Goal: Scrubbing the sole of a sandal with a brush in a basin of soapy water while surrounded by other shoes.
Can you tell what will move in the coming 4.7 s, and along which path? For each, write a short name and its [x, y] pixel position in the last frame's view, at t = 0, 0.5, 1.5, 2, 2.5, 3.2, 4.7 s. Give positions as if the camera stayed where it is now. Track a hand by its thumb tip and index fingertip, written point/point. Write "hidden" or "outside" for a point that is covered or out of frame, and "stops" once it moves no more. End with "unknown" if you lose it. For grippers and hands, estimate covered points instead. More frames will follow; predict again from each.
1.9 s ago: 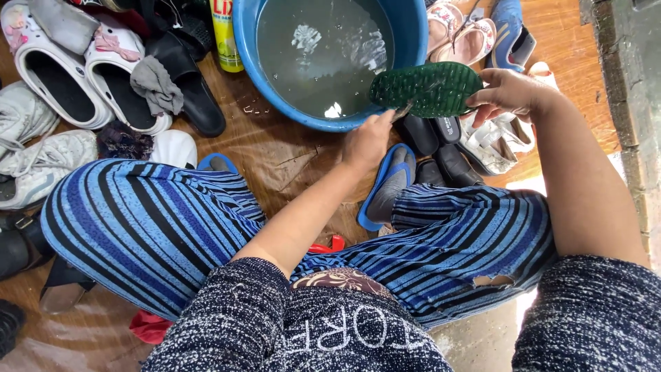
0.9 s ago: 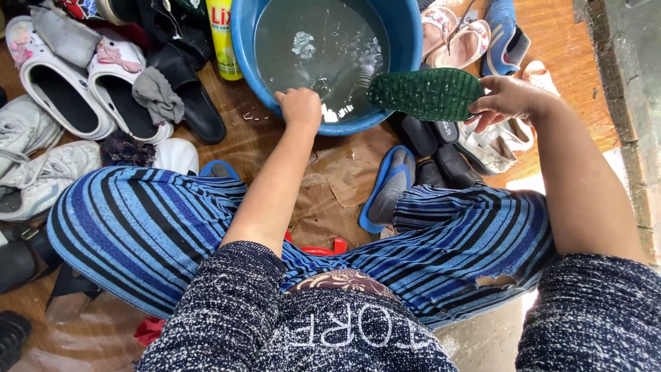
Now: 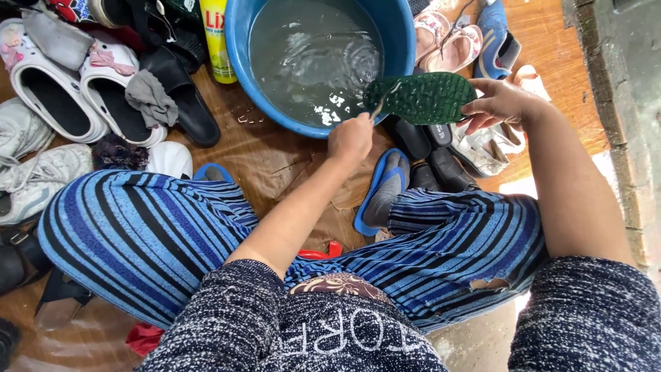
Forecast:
green plastic sandal: [420, 98] [421, 102] [417, 96] [423, 94] [425, 96] [412, 78] [411, 90]
toothbrush: [379, 105] [385, 105] [358, 105] [364, 106] [372, 112] [332, 88] [341, 98]
left hand: [373, 124]/[367, 130] [379, 125]/[373, 125] [347, 128]/[347, 133] [357, 127]/[354, 130] [364, 132]/[359, 133] [327, 109]/[324, 117] [331, 114]/[329, 123]
right hand: [465, 113]/[458, 88] [459, 115]/[455, 90] [465, 106]/[455, 83] [468, 105]/[458, 82] [471, 104]/[462, 88] [452, 96]/[453, 80] [456, 98]/[451, 91]

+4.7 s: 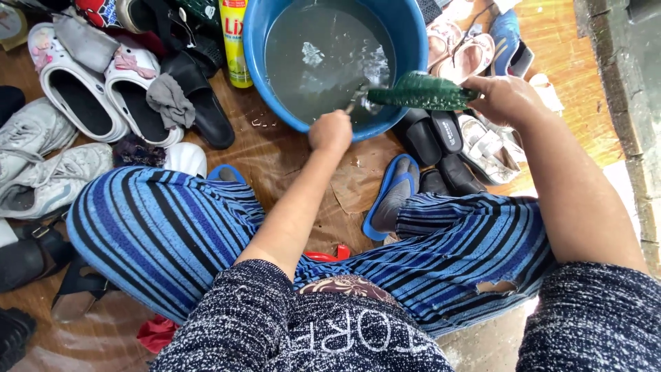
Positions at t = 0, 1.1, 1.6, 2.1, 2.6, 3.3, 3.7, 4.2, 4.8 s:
green plastic sandal: [423, 94] [432, 89] [440, 90] [438, 87] [434, 94] stops
toothbrush: [353, 101] [392, 110] [407, 112] [412, 115] [396, 109] [395, 108] [331, 82] [328, 82] [394, 111]
left hand: [342, 116]/[341, 126] [382, 125]/[378, 116] [386, 136]/[384, 129] [389, 131]/[388, 127] [381, 124]/[380, 122] [383, 123]/[380, 128] [330, 96]/[331, 99] [336, 102]/[335, 103] [382, 125]/[378, 128]
right hand: [469, 103]/[464, 95] [485, 95]/[481, 87] [490, 97]/[486, 87] [490, 90]/[485, 64] [481, 103]/[479, 73] [488, 99]/[478, 71] [490, 101]/[477, 71] [491, 97]/[479, 68] [490, 95]/[476, 70]

